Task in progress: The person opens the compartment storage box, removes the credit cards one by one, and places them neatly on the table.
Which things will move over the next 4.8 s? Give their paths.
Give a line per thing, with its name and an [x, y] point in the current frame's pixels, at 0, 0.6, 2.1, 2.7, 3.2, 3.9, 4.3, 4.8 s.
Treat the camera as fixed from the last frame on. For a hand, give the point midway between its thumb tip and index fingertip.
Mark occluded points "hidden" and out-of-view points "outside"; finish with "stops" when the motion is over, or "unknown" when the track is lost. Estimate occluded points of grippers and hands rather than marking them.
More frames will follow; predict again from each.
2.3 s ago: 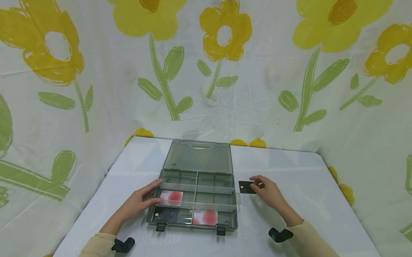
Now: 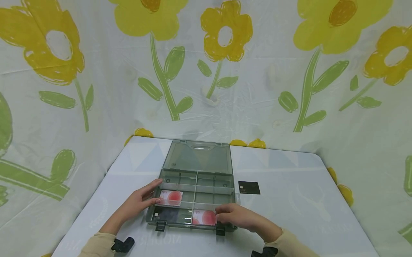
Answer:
white and red credit card: [204, 218] [205, 217] [199, 214] [200, 215] [200, 215] [202, 214] [205, 214] [211, 212]
right hand: [214, 217] [215, 214] [204, 205] [199, 212] [200, 212] [203, 212] [207, 211] [213, 208]

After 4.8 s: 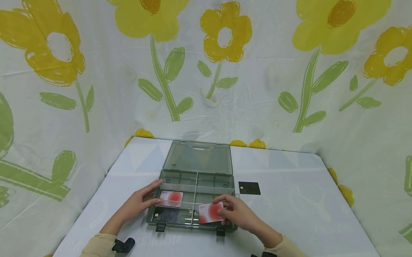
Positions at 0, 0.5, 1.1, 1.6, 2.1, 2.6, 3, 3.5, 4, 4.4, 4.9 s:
white and red credit card: [211, 213] [224, 206] [241, 199] [253, 197] [256, 202] [253, 203] stops
right hand: [213, 208] [228, 200] [246, 195] [258, 195] [259, 199] stops

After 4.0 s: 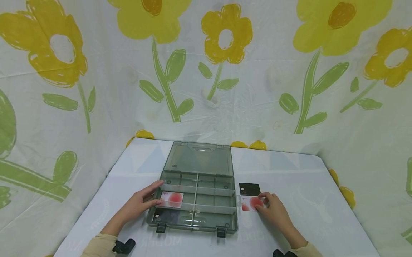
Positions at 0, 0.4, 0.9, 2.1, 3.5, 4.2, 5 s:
right hand: [257, 203] [258, 202] [259, 202] [245, 194] [198, 188] [179, 190] [170, 198]

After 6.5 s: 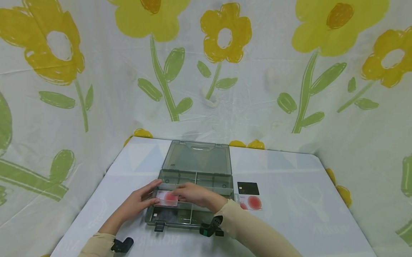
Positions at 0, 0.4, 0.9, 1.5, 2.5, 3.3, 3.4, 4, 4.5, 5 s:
white and red credit card: [167, 198] [166, 197] [165, 193] [164, 193] [164, 192] [165, 192] [166, 192] [168, 193] [171, 192] [176, 192]
right hand: [170, 193] [169, 190] [168, 186] [169, 184] [163, 190] [166, 191] [166, 191] [171, 189] [174, 188] [178, 189]

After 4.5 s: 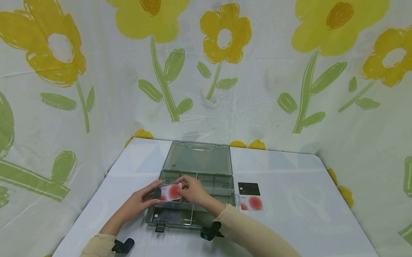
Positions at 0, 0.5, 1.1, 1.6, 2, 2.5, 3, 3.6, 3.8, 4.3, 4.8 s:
white and red credit card: [171, 193] [176, 192] [185, 192] [194, 192] [202, 192] [212, 190] [222, 190] [235, 188] [239, 188] [250, 187] [262, 186]
right hand: [174, 188] [179, 189] [188, 189] [198, 189] [206, 188] [216, 187] [226, 187] [240, 187] [244, 187] [255, 186] [266, 186]

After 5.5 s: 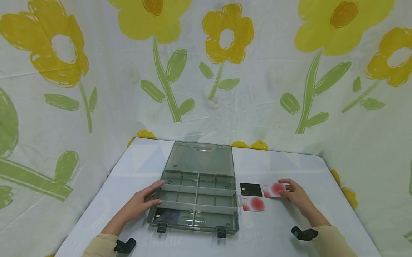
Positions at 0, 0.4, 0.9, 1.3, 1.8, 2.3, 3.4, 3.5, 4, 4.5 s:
right hand: [278, 187] [277, 187] [276, 190] [276, 189] [277, 189] [271, 188] [243, 194] [241, 194] [230, 196] [222, 199]

